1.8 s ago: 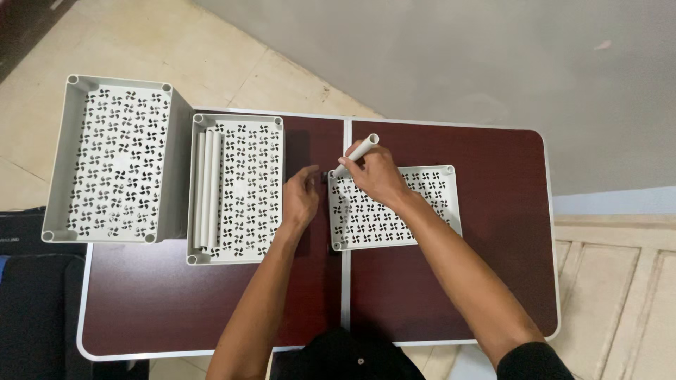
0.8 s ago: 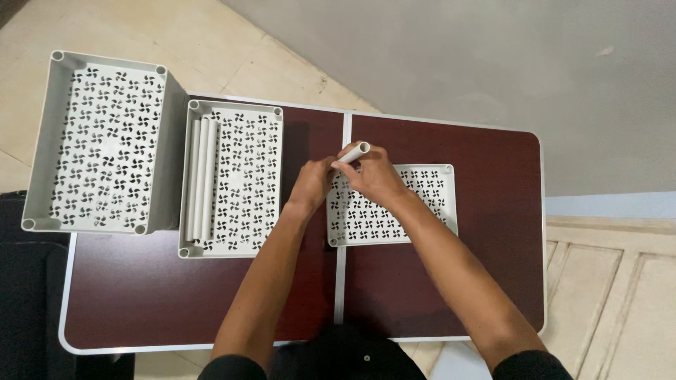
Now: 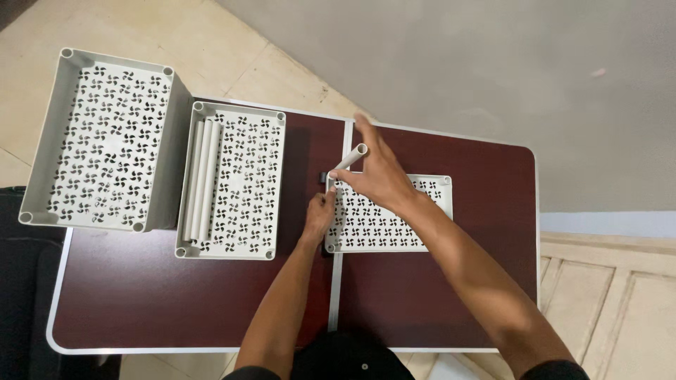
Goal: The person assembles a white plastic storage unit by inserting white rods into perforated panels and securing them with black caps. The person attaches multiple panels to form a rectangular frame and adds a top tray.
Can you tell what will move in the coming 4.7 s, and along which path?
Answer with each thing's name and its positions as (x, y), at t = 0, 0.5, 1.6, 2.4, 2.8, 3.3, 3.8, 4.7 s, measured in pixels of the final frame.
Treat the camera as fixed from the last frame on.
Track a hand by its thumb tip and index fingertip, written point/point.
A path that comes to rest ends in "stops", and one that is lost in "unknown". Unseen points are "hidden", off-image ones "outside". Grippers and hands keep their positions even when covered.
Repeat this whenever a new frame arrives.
white perforated tray with black wheels: (388, 214) (393, 211) (393, 217) (394, 218) (403, 217) (393, 215) (388, 218) (371, 213)
white plastic rod: (349, 160) (476, 211) (542, 210) (526, 200) (566, 227) (541, 215) (541, 220) (518, 216)
left hand: (334, 188)/(334, 203) (358, 179)/(346, 171) (402, 193)/(378, 145) (403, 199)/(386, 163) (420, 205)/(400, 162) (407, 206)/(388, 162) (414, 204)/(385, 174) (210, 231)/(205, 220)
right hand: (331, 168)/(356, 113) (467, 187)/(473, 172) (461, 187)/(465, 167) (460, 179)/(448, 180) (442, 190)/(444, 162) (476, 198)/(475, 177) (473, 198)/(467, 178) (466, 191)/(464, 165)

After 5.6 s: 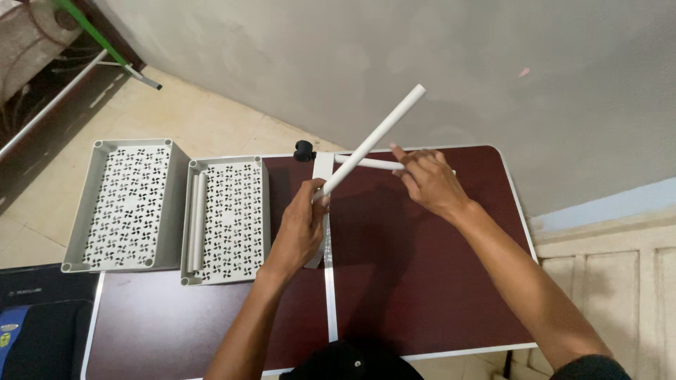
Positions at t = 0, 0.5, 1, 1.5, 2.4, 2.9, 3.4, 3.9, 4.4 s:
white perforated tray with black wheels: (320, 209) (320, 209) (313, 199) (312, 195) (308, 192) (306, 193) (305, 190) (306, 188) (313, 210)
white plastic rod: (393, 166) (387, 153) (387, 153) (387, 153) (387, 153) (387, 153) (387, 153) (387, 153) (372, 121)
white plastic rod: (370, 142) (377, 158) (381, 192) (391, 218) (381, 229) (376, 228) (377, 227) (375, 225) (386, 155)
left hand: (328, 196)/(327, 187) (330, 202)/(330, 189) (323, 205)/(328, 185) (327, 248)/(324, 187) (321, 247)/(315, 189) (318, 247)/(314, 189) (319, 247)/(317, 189) (317, 242)/(314, 185) (307, 194)/(300, 150)
right hand: (399, 174)/(393, 144) (388, 169)/(390, 126) (426, 199)/(419, 181) (433, 222)/(415, 206) (427, 224)/(407, 217) (408, 230)/(395, 214) (405, 232)/(396, 221) (399, 225)/(394, 222) (374, 296)/(374, 247)

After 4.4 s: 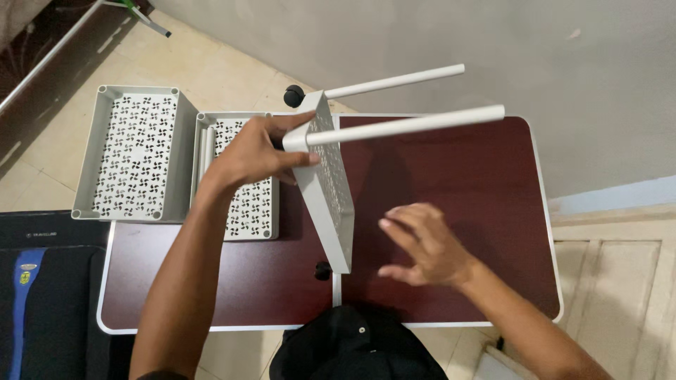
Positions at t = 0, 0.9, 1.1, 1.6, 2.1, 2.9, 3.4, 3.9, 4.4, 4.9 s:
white perforated tray with black wheels: (322, 182) (345, 183) (335, 193) (317, 159) (317, 161) (317, 161) (317, 161) (317, 161) (317, 161) (326, 153)
white plastic rod: (396, 81) (399, 160) (389, 195) (363, 212) (370, 221) stops
white plastic rod: (406, 126) (418, 113) (409, 138) (377, 153) (370, 163) stops
white plastic rod: (209, 150) (209, 150) (209, 150) (209, 150) (209, 150) (226, 174) (240, 100) (390, 132) (420, 107) (408, 94)
left hand: (317, 163)/(311, 116) (282, 192)/(299, 167) (321, 263)/(314, 218) (325, 196)/(308, 171) (291, 179)/(291, 167) (220, 226)/(218, 219) (204, 164)/(203, 151) (297, 160)/(314, 131) (294, 98)/(303, 81) (318, 112)/(319, 94)
right hand: (380, 274)/(384, 224) (333, 240)/(341, 236) (327, 204)/(334, 203) (323, 150)/(331, 121) (340, 173)/(343, 154) (375, 168)/(372, 156) (386, 149)/(383, 133) (453, 102)/(467, 74) (470, 97)/(467, 102) (456, 83)/(454, 88)

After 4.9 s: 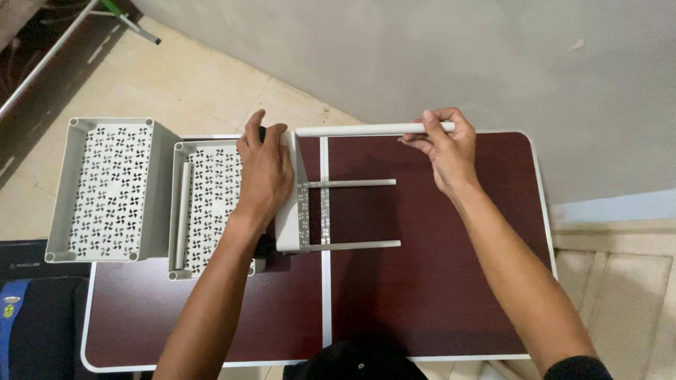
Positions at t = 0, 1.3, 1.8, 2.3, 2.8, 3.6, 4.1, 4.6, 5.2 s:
white plastic rod: (375, 130) (358, 134) (366, 142) (364, 140) (364, 142) (371, 145) stops
white plastic rod: (184, 214) (184, 214) (184, 214) (184, 214) (184, 214) (184, 197) (197, 178) (347, 178) (391, 230)
left hand: (283, 149)/(284, 129) (289, 140)/(295, 127) (289, 142)/(296, 129) (295, 146)/(300, 133) (293, 148)/(298, 137) (198, 228)/(187, 220) (190, 219)/(186, 212) (276, 206)/(285, 182) (291, 228)/(311, 208)
right hand: (428, 113)/(427, 117) (404, 137)/(399, 131) (406, 161)/(395, 138) (400, 147)/(397, 137) (391, 151)/(389, 136) (405, 208)/(405, 177) (392, 210)/(389, 182) (398, 196)/(426, 149) (464, 233)/(445, 215)

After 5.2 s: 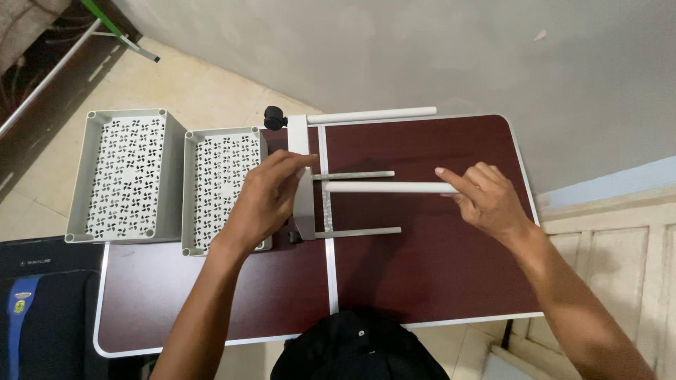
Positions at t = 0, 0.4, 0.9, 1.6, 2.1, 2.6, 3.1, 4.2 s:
white plastic rod: (391, 187) (378, 202) stops
left hand: (301, 179)/(318, 159) (304, 224)/(316, 173) (316, 219)/(323, 180) (318, 216)/(309, 200) stops
right hand: (457, 191)/(439, 171) (429, 207)/(415, 183) (422, 211)/(409, 187) (417, 206)/(411, 190) (415, 200)/(409, 178) (410, 204)/(405, 191) stops

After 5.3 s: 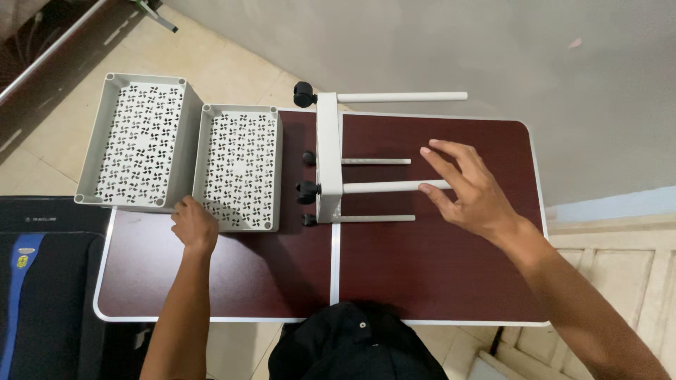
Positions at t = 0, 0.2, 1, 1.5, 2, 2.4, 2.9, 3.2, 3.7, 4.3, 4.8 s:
white perforated tray: (239, 168) (237, 166) (222, 165) (213, 166) (171, 152) (144, 85) (366, 77) (466, 86) (505, 96) (548, 104) (534, 117)
left hand: (204, 213)/(190, 204) (206, 218)/(193, 213) (205, 215)/(203, 204) (200, 214)/(198, 203) (156, 208)/(148, 188) (133, 175)/(115, 132) (306, 160)/(287, 115) (386, 165)/(368, 121) (431, 181)/(407, 139) (470, 152)/(459, 109) (510, 94)/(483, 74)
right hand: (420, 189)/(421, 152) (407, 193)/(408, 155) (262, 243)/(259, 208) (273, 235)/(264, 217) (249, 227)/(243, 198) (240, 183)/(283, 129) (418, 184)/(438, 148) (492, 195)/(514, 162) (533, 192)/(556, 156) (516, 220)/(541, 198) (519, 194)/(542, 178)

